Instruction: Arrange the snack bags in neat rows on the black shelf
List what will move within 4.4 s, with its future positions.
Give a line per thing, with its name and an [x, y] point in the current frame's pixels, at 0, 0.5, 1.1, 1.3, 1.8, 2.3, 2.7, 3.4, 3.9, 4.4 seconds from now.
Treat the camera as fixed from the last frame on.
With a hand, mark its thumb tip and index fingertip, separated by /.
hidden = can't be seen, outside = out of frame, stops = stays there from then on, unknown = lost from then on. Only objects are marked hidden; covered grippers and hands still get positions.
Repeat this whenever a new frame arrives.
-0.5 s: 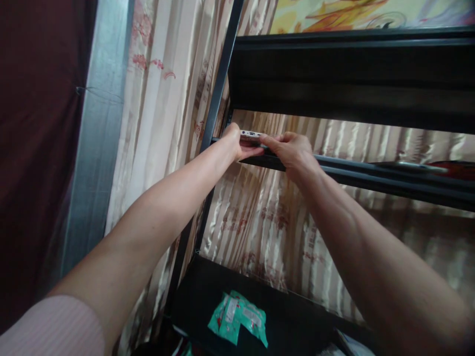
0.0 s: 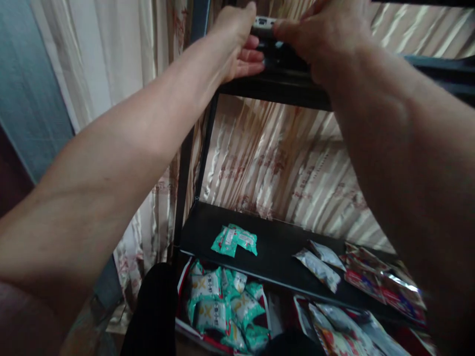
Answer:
teal snack bag: [226, 240] [226, 240] [223, 237] [226, 230] [231, 215] [221, 203] [214, 194] [207, 193] stops
teal snack bag: [246, 239] [246, 239] [246, 239] [246, 239] [246, 239] [246, 239] [246, 239] [246, 239] [246, 239] [236, 244]
left hand: [243, 6]/[258, 32] [250, 100]/[255, 127] [214, 230]/[215, 229] [216, 230]/[218, 226] [224, 219]/[224, 218] [214, 210]/[212, 205] [214, 207]/[212, 205] [205, 209]/[205, 207] [218, 221]/[221, 219] [221, 233]/[225, 232]
right hand: outside/[302, 40] [244, 213]/[241, 206] [238, 242]/[224, 233] [236, 233]/[226, 226] [234, 213]/[232, 215] [222, 211]/[223, 208] [217, 200]/[217, 198] [209, 199]/[210, 197] [239, 230]/[240, 226] [237, 250]/[238, 236]

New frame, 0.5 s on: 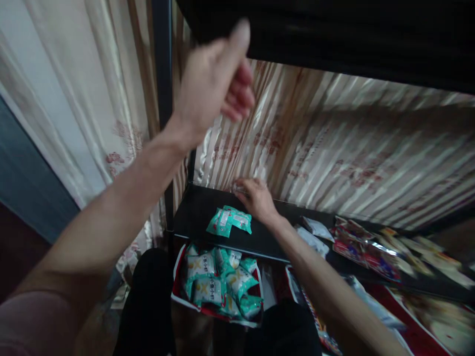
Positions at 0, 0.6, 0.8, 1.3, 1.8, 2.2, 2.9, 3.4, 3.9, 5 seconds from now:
teal snack bag: [220, 222] [218, 219] [220, 212] [225, 196] [215, 185] [208, 176] [200, 175] stops
teal snack bag: [240, 220] [240, 220] [240, 220] [240, 220] [240, 220] [240, 220] [240, 220] [240, 220] [231, 225] [239, 226]
teal snack bag: [200, 265] [200, 265] [200, 265] [200, 265] [200, 265] [200, 265] [200, 265] [200, 265] [200, 265] [212, 253]
left hand: [239, 29]/[247, 78] [208, 213]/[209, 212] [210, 213]/[212, 209] [218, 202]/[218, 201] [207, 194]/[205, 189] [207, 190]/[205, 188] [199, 192]/[198, 190] [212, 204]/[216, 201] [215, 216]/[220, 214] [214, 250]/[208, 239]
right hand: [238, 194]/[234, 187] [233, 223]/[218, 215] [231, 215]/[220, 208] [228, 195]/[226, 198] [216, 193]/[217, 191] [211, 183]/[211, 180] [202, 183]/[204, 180] [234, 211]/[235, 207] [232, 231]/[233, 217] [232, 248]/[224, 242]

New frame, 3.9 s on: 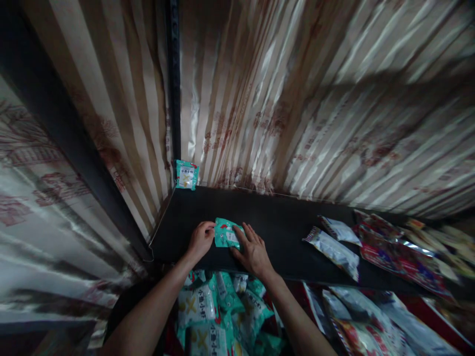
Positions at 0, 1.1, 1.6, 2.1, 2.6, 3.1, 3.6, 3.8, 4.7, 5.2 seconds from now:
teal snack bag: [233, 236] [244, 240] stops
teal snack bag: [197, 304] [209, 301] [197, 275] [192, 226] [192, 202] [188, 184] [185, 178] stops
left hand: [211, 229]/[217, 226] [211, 299]/[202, 274] [199, 259]/[185, 249] [189, 240]/[183, 223] [187, 215]/[185, 203] [187, 201]/[187, 193] [188, 197]/[188, 189] [188, 196]/[188, 189] [190, 260]/[197, 254] [186, 297]/[189, 276]
right hand: [235, 247]/[235, 227] [240, 297]/[226, 277] [198, 291]/[206, 261] [199, 240]/[201, 228] [197, 212]/[197, 206] [192, 194]/[191, 189] [190, 189]/[192, 182] [189, 189]/[192, 181] [208, 267]/[200, 262] [207, 292]/[200, 289]

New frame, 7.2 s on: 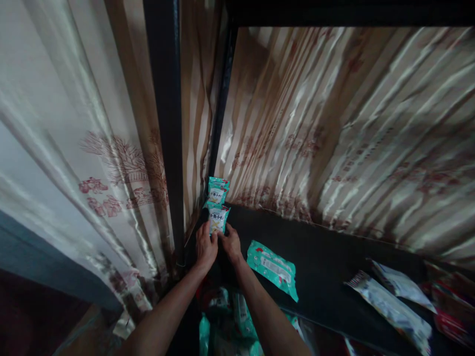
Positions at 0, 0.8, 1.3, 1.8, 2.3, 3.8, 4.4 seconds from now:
teal snack bag: [216, 220] [212, 208] [210, 211] stops
teal snack bag: outside outside outside outside outside [213, 259] [208, 229]
left hand: [213, 232]/[210, 222] [211, 227]/[209, 215] [212, 257]/[217, 247] outside/[232, 336] outside/[227, 344] [208, 275]/[201, 257] [204, 247]/[199, 232]
right hand: [219, 230]/[221, 224] [214, 220]/[218, 212] [228, 250]/[229, 240] [260, 351]/[256, 331] outside/[253, 349] [218, 269]/[216, 259] [210, 240]/[214, 228]

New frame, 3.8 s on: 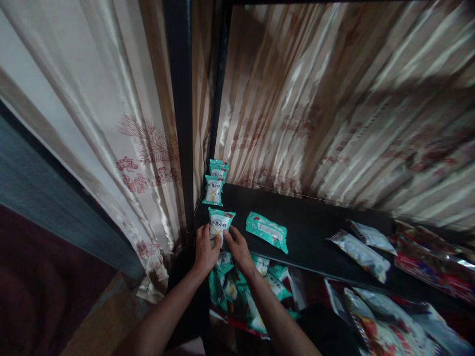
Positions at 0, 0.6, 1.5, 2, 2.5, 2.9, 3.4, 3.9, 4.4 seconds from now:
teal snack bag: [220, 224] [214, 205] [212, 199] stops
teal snack bag: hidden hidden hidden hidden [244, 268] [242, 268] [243, 276] [234, 273] [229, 260]
left hand: [216, 236]/[210, 225] [211, 217]/[206, 206] [212, 213]/[204, 203] [216, 232]/[214, 220] [236, 288]/[235, 272] [237, 288]/[237, 267] [241, 306]/[243, 272] [231, 277]/[231, 258] [225, 252]/[222, 246]
right hand: [225, 230]/[222, 225] [216, 212]/[219, 203] [215, 205]/[219, 198] [230, 226]/[230, 219] [256, 280]/[253, 272] [250, 282]/[251, 267] [256, 281]/[255, 275] [250, 264]/[244, 268] [238, 274]/[237, 253]

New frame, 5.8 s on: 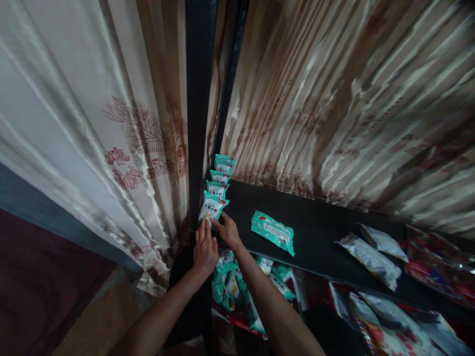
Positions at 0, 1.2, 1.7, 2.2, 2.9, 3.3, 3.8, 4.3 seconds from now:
teal snack bag: [273, 231] [273, 231] [273, 231] [273, 231] [266, 233] [258, 235] [255, 201] [248, 187]
left hand: [213, 239]/[209, 220] [214, 231]/[211, 214] [214, 230]/[211, 215] [214, 231]/[210, 217] [234, 260]/[241, 249] [246, 248]/[248, 233] [249, 219]/[249, 200] [245, 205]/[247, 193]

